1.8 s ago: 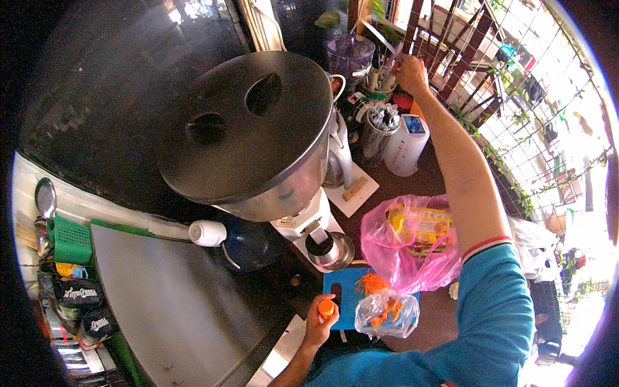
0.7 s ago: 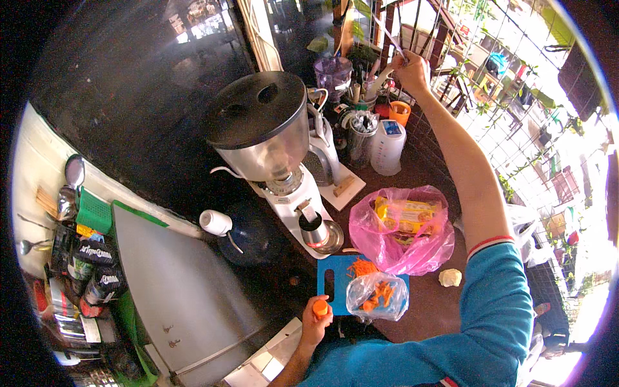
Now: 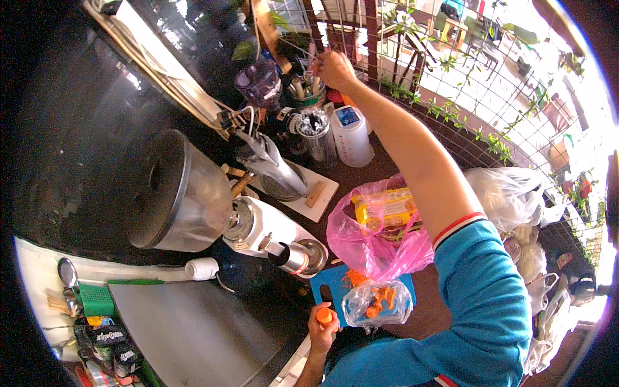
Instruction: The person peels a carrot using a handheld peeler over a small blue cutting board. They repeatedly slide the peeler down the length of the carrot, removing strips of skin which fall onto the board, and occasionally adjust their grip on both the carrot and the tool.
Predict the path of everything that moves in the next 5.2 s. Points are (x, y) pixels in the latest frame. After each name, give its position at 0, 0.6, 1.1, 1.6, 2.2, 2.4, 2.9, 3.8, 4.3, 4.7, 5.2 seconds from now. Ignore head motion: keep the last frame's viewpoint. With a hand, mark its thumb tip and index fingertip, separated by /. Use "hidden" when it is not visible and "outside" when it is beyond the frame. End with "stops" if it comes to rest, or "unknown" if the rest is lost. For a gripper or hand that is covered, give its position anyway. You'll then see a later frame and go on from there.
peeled carrot: (324, 315) (324, 315) (328, 290) (339, 312) (329, 340) (330, 339) (334, 332) (336, 327) (331, 328) (332, 329) (331, 333)
purple cleaver knife: (301, 48) (310, 91) (323, 156) (299, 245) (292, 282) (296, 283) (304, 274) (313, 275) (304, 276) stops
blue-handled bread knife: hidden (274, 67) (274, 67) hidden hidden hidden hidden (269, 62) (276, 58) (279, 61) (271, 49)
left hand: (338, 320)/(329, 305) (338, 320)/(329, 306) (347, 292)/(344, 280) (358, 312)/(355, 303) (344, 340)/(342, 334) (344, 339)/(343, 334) (343, 332)/(344, 325) (348, 323)/(350, 313) (345, 323)/(343, 314) (345, 325)/(342, 316) (344, 329)/(342, 320)
right hand: (315, 69)/(315, 67) (289, 69)/(297, 69) (318, 182)/(315, 209) (362, 263)/(351, 234) (383, 311)/(369, 281) (371, 313)/(363, 296) (381, 298)/(367, 289) (270, 63)/(262, 54) (277, 64)/(269, 58) (274, 48)/(269, 46) (270, 16)/(262, 18)

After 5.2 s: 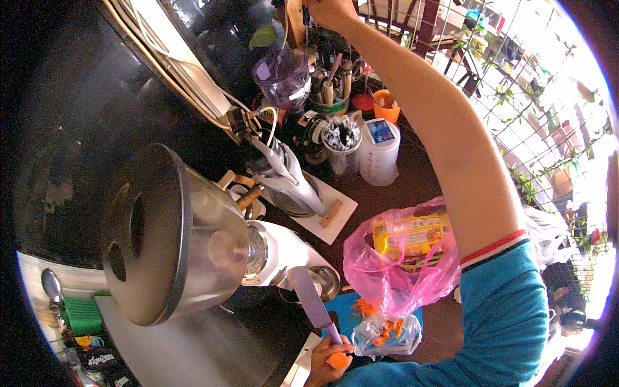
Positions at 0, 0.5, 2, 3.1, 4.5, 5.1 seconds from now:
peeled carrot: (338, 360) (339, 365) (335, 377) (325, 386) outside outside
purple cleaver knife: (312, 303) (318, 306) (277, 330) (254, 338) (232, 346) (251, 337)
blue-handled bread knife: (307, 34) (318, 17) (442, 127) (390, 318) (435, 310) (392, 307)
small wire whisk attachment: hidden hidden (401, 197) (363, 350) (327, 363) (337, 355)
left hand: (351, 356)/(351, 349) (354, 363)/(352, 358) (346, 371)/(347, 368) (358, 367)/(337, 382) (333, 382)/outside (338, 374)/(318, 386)
right hand: outside outside (532, 133)/(519, 127) (470, 331)/(469, 326) (509, 326)/(505, 322) (432, 351)/(430, 340)

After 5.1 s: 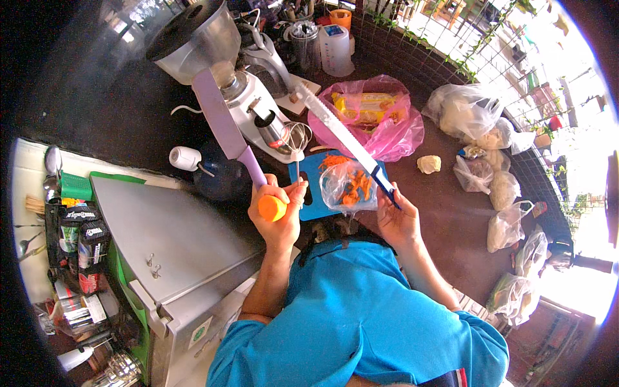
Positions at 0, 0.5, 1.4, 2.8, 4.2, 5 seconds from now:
peeled carrot: (272, 207) (275, 205) (287, 205) (310, 211) (293, 220) (381, 218)
purple cleaver knife: (226, 126) (232, 123) (251, 126) (276, 142) (249, 143) (393, 136)
blue-handled bread knife: (348, 140) (362, 161) (361, 55) (289, 3) (288, 8) (288, 8)
small wire whisk attachment: (298, 154) (307, 155) (320, 162) (342, 172) (329, 178) (422, 198)
pink knife: hidden hidden hidden hidden (387, 26) (449, 210)
left hand: (302, 187)/(283, 198) (307, 188)/(290, 196) (318, 193)/(301, 201) (333, 191)/(319, 197) (317, 200)/(303, 205) (405, 216)/(393, 216)
right hand: (398, 192)/(393, 181) (369, 215)/(347, 195) (386, 88)/(388, 81) outside (424, 56)/(417, 60) (416, 226)/(418, 223)

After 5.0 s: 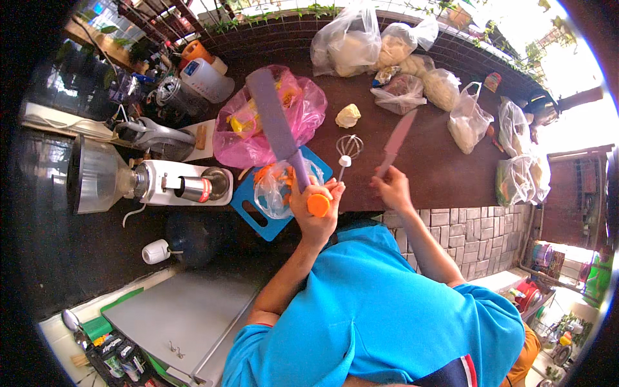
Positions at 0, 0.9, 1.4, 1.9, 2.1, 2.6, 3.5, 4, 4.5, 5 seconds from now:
peeled carrot: (318, 204) (346, 192) (254, 206) (247, 220) (250, 224) (261, 227) (263, 235) (266, 239) stops
purple cleaver knife: (279, 126) (330, 108) (195, 145) (192, 171) (205, 177) (222, 184) (221, 195) (223, 200) (230, 195) (229, 192)
small wire whisk attachment: (345, 160) (382, 158) (264, 162) (177, 63) (160, 55) (152, 48) (148, 60) (158, 55) (158, 52) (156, 59)
pink knife: (396, 144) (424, 156) stops
left hand: (341, 186)/(327, 195) (370, 182)/(359, 184) (258, 189)/(250, 193) (249, 199)/(241, 208) (254, 202)/(243, 212) (267, 205)/(256, 217) (266, 215)/(258, 223) (267, 218)/(259, 226) (274, 217)/(267, 226) (272, 215)/(264, 222)
right hand: (375, 179)/(376, 175) (380, 173)/(380, 169) (257, 174)/(256, 180) (177, 70)/(175, 74) (162, 63)/(164, 62) (156, 63)/(158, 60) (147, 66)/(146, 59) (159, 60)/(164, 51) (157, 58)/(164, 49) (159, 62)/(156, 52)

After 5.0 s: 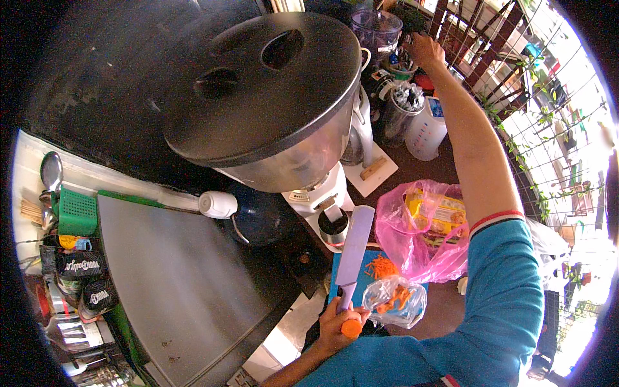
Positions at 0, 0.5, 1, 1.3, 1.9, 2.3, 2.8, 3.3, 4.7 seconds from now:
peeled carrot: (351, 328) (352, 333) (366, 345) (385, 359) (383, 355) (355, 339) (363, 335) (357, 333) (352, 335)
purple cleaver knife: (354, 254) (359, 258) (403, 267) (443, 294) (440, 289) (380, 258) (379, 258) (372, 259) (363, 259)
blue-handled bread knife: (397, 56) (397, 56) (397, 56) (397, 56) (397, 56) (397, 56) (397, 56) (397, 56) (440, 26)
pink knife: (467, 351) (467, 351) (467, 351) (467, 351) (466, 336) (494, 140) (413, 65) (413, 47) (393, 60)
left hand: (368, 315)/(360, 318) (370, 320)/(362, 325) (389, 334)/(380, 340) (406, 352)/(399, 357) (403, 351)/(396, 354) (375, 328)/(366, 334) (382, 328)/(369, 330) (374, 321)/(367, 324) (373, 323)/(363, 327)
right hand: (405, 47)/(412, 35) (421, 43)/(428, 33) (461, 306)/(465, 303) (460, 352)/(457, 355) (459, 335)/(455, 336) (515, 164)/(514, 154) (420, 44)/(419, 40) (427, 26)/(429, 26) (491, 7)/(483, 2)

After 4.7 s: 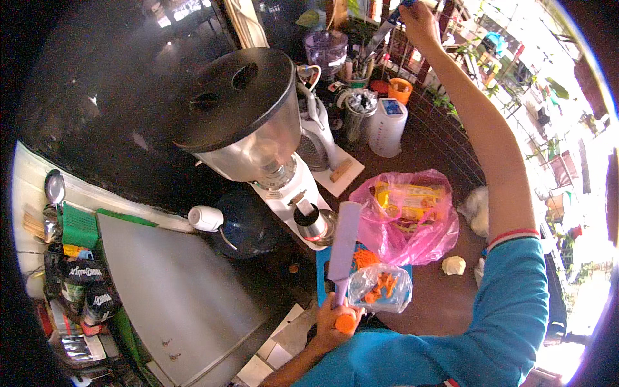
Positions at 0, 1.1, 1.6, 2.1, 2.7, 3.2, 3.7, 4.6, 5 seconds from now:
peeled carrot: (345, 323) (395, 340) (387, 336) (368, 317) (358, 318) (355, 319) (350, 315) (351, 316) (355, 316)
purple cleaver knife: (343, 250) (445, 290) (430, 281) (446, 253) (421, 290) (448, 274) (435, 278) (386, 280) (435, 282)
blue-handled bread knife: (383, 32) (452, 312) (462, 312) stops
left hand: (363, 310)/(354, 313) (407, 339)/(403, 337) (398, 336)/(394, 332) (382, 326)/(380, 319) (352, 315)/(365, 294) (368, 323)/(362, 304) (377, 320)/(361, 308) (354, 318)/(347, 294) (362, 318)/(358, 295)
right hand: (430, 4)/(423, 1) (469, 328)/(476, 334) (410, 317)/(403, 307) (414, 286)/(407, 287) (412, 325)/(402, 294) (418, 306)/(419, 292) (394, 309)/(397, 288) (370, 309)/(376, 284) (420, 299)/(441, 278)

